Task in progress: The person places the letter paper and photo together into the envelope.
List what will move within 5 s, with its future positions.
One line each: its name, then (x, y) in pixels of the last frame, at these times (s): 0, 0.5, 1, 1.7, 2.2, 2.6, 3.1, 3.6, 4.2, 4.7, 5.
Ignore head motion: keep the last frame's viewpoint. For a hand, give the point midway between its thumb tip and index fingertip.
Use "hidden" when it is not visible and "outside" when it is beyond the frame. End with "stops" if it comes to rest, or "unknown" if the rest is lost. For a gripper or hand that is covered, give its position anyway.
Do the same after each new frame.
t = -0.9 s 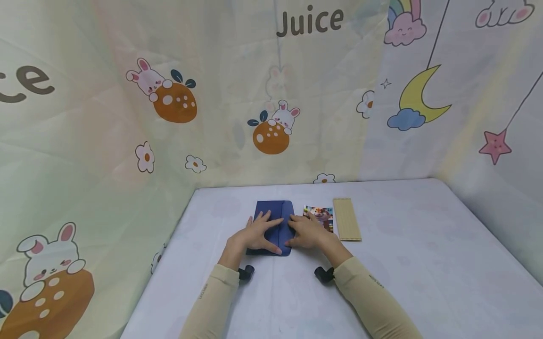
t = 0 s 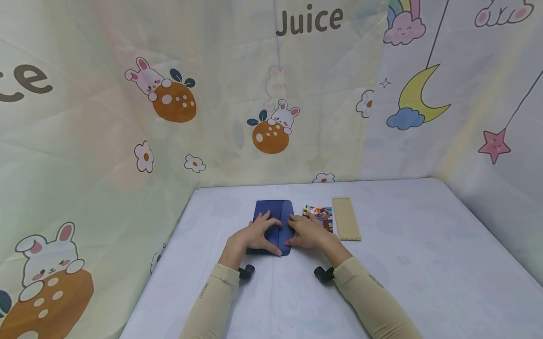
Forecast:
left hand: (284, 241) (282, 240) (281, 240) (277, 237) stops

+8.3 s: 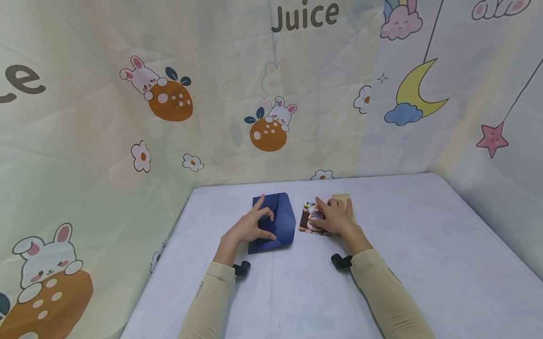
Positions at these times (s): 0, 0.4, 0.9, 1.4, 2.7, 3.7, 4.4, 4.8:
colorful hamster photo: (316, 218) (316, 219) (315, 217) (314, 215) (311, 197) (305, 198) stops
right hand: (316, 210) (315, 210) (313, 208) (315, 204) (318, 194) (314, 195) stops

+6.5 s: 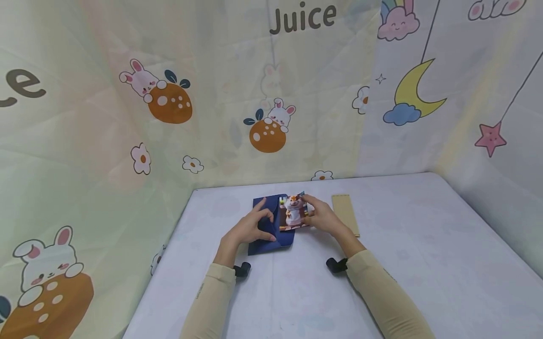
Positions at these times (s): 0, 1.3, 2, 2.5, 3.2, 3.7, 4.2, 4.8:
colorful hamster photo: (294, 212) (283, 213) (281, 214) (279, 215) stops
right hand: (304, 209) (293, 209) (287, 210) (285, 209) (283, 210) (282, 211) stops

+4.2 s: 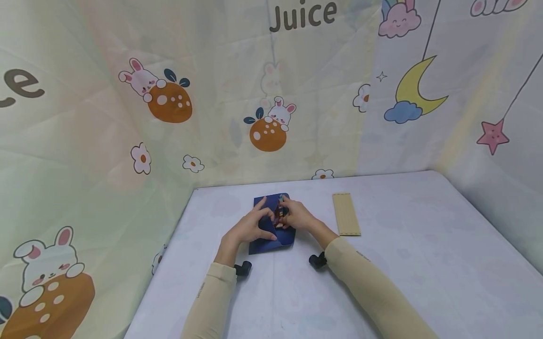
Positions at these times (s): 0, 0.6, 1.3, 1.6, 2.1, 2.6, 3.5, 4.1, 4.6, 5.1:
right hand: (281, 212) (280, 211) (282, 206) (281, 207) (285, 202) (293, 198) (308, 194) (317, 190) (322, 189) (330, 189)

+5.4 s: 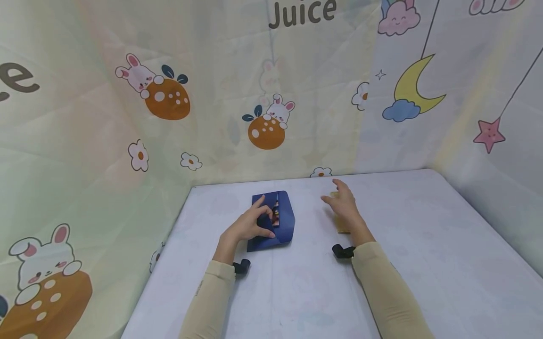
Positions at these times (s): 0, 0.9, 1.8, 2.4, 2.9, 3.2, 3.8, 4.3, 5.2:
folded tan letter paper: (344, 215) (343, 211) (342, 212) (339, 212) (339, 209) (337, 204) (330, 201) (325, 202) (316, 201)
right hand: (331, 187) (339, 193) (339, 200) (339, 200) (340, 198) (339, 193) (331, 190) (326, 191) (316, 190)

